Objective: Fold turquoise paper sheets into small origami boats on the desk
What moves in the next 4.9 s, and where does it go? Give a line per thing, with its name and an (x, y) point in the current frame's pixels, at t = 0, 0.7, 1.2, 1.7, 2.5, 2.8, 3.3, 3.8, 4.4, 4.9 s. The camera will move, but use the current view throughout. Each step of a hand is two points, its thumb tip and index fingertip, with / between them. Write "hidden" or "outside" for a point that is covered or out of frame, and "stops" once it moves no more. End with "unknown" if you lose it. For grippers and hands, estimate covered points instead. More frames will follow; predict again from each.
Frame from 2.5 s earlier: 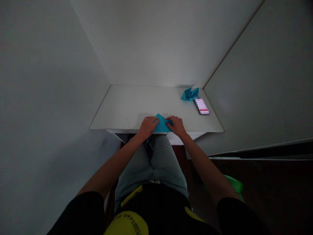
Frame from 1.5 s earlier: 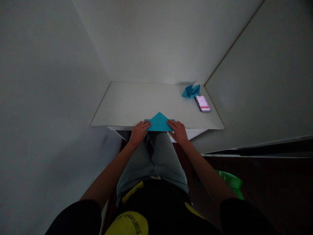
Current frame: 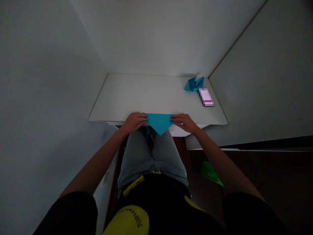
turquoise origami paper sheet: (160, 122) (161, 119) (163, 124) (162, 124) (163, 109) (163, 107) stops
left hand: (146, 122)/(149, 120) (149, 119)/(148, 113) (148, 121)/(153, 119) (150, 125)/(153, 120) (152, 113)/(150, 111) (154, 113)/(151, 112) (153, 113)/(151, 110) stops
right hand: (173, 123)/(170, 121) (171, 117)/(170, 110) (174, 119)/(169, 114) (171, 127)/(167, 118) (173, 112)/(174, 111) (174, 109)/(175, 109) (172, 113)/(173, 109) stops

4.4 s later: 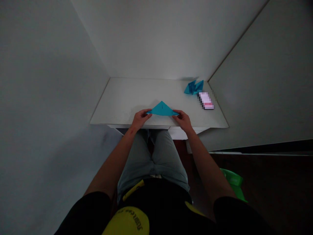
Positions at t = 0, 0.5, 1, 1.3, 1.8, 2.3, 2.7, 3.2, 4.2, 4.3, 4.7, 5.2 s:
turquoise origami paper sheet: (162, 110) (163, 109) (163, 112) (162, 113) (156, 114) (162, 117) (163, 120) (163, 122) (162, 117) (163, 118) (163, 118) (166, 111)
left hand: (152, 115)/(151, 110) (151, 115)/(151, 111) (151, 114)/(150, 112) (152, 114)/(151, 114) (154, 117)/(150, 108) (155, 120)/(156, 117) (155, 117)/(156, 114) (158, 126)/(164, 118) (154, 114)/(155, 114) (155, 114)/(155, 115) (158, 118)/(158, 115) (163, 119)/(161, 117)
right hand: (173, 116)/(173, 111) (173, 116)/(173, 111) (172, 117)/(173, 112) (171, 115)/(172, 111) (159, 116)/(155, 110) (168, 120)/(166, 117) (169, 117)/(167, 113) (166, 127)/(164, 118) (171, 114)/(168, 114) (171, 115)/(168, 115) (169, 113)/(170, 109) (164, 115)/(166, 114)

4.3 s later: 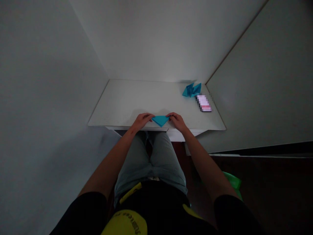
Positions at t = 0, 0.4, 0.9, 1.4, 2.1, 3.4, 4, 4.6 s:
turquoise origami paper sheet: (161, 120) (162, 120) (164, 113) (161, 115) (160, 118) (161, 125) (163, 117) (161, 111)
left hand: (153, 116)/(154, 117) (156, 120)/(156, 117) (162, 121)/(160, 119) (164, 123)/(160, 111) (155, 117)/(159, 112) (160, 119)/(159, 116) (160, 115)/(159, 117) (151, 108)/(148, 112)
right hand: (169, 117)/(167, 117) (167, 115)/(168, 111) (163, 117)/(165, 116) (161, 119)/(163, 116) (166, 116)/(163, 114) (163, 118)/(163, 118) (166, 114)/(168, 118) (170, 112)/(172, 115)

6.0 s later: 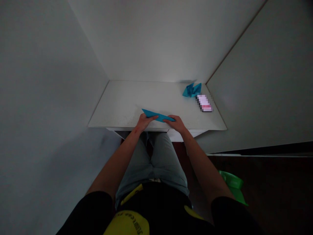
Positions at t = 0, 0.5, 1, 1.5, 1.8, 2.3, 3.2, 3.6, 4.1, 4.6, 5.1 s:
turquoise origami paper sheet: (159, 117) (160, 115) (159, 114) (158, 114) (163, 109) (193, 103) (190, 104) (171, 96) (157, 93) (156, 95) (160, 94)
left hand: (158, 117)/(155, 116) (151, 108)/(151, 115) (148, 106)/(149, 113) (147, 105)/(147, 112) (145, 104)/(147, 107) (149, 106)/(150, 109) (152, 109)/(151, 112) (156, 103)/(152, 99) (154, 92)/(155, 91) (154, 93)/(154, 88) (161, 98)/(157, 85)
right hand: (163, 121)/(166, 122) (173, 111)/(172, 122) (169, 117)/(169, 114) (166, 121)/(165, 118) (170, 119)/(168, 118) (197, 113)/(196, 108) (192, 105)/(194, 107) (173, 97)/(175, 100) (161, 93)/(162, 92) (159, 96)/(160, 97) (160, 97)/(161, 96)

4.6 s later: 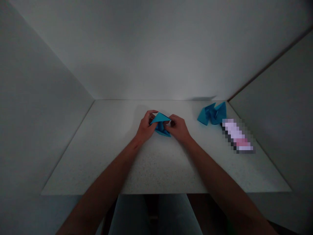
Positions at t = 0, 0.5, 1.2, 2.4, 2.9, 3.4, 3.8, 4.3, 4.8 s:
left hand: (158, 121)/(157, 113) (168, 131)/(161, 110) (167, 125)/(161, 113) (156, 114)/(154, 113) (153, 112)/(153, 115) (155, 114)/(153, 112) (158, 117)/(155, 114) (159, 115)/(156, 116) (151, 110)/(150, 114)
right hand: (165, 125)/(166, 125) (167, 126)/(169, 125) (166, 125)/(166, 123) (164, 123)/(163, 123) (166, 123)/(164, 123) (167, 123)/(166, 124) (167, 122)/(167, 124) (164, 123)/(163, 122) (169, 121)/(163, 117)

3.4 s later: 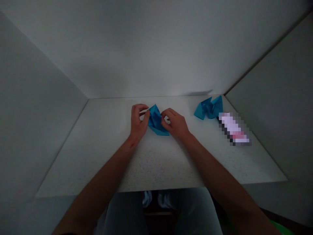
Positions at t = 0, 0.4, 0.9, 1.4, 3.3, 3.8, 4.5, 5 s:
turquoise origami paper sheet: (157, 121) (158, 122) (158, 123) (158, 119) (156, 117) (165, 125) (162, 119) (161, 121)
left hand: (150, 111)/(148, 108) (153, 113)/(150, 111) (154, 112)/(152, 112) (146, 106)/(146, 111) (147, 106)/(152, 104) (163, 120)/(163, 110) (153, 111)/(155, 112) (149, 106)/(154, 109)
right hand: (163, 119)/(162, 120) (163, 119)/(162, 120) (160, 120)/(159, 118) (165, 117)/(159, 113) (162, 117)/(161, 111) (161, 117)/(164, 115) (177, 103)/(177, 110) (180, 100)/(181, 107)

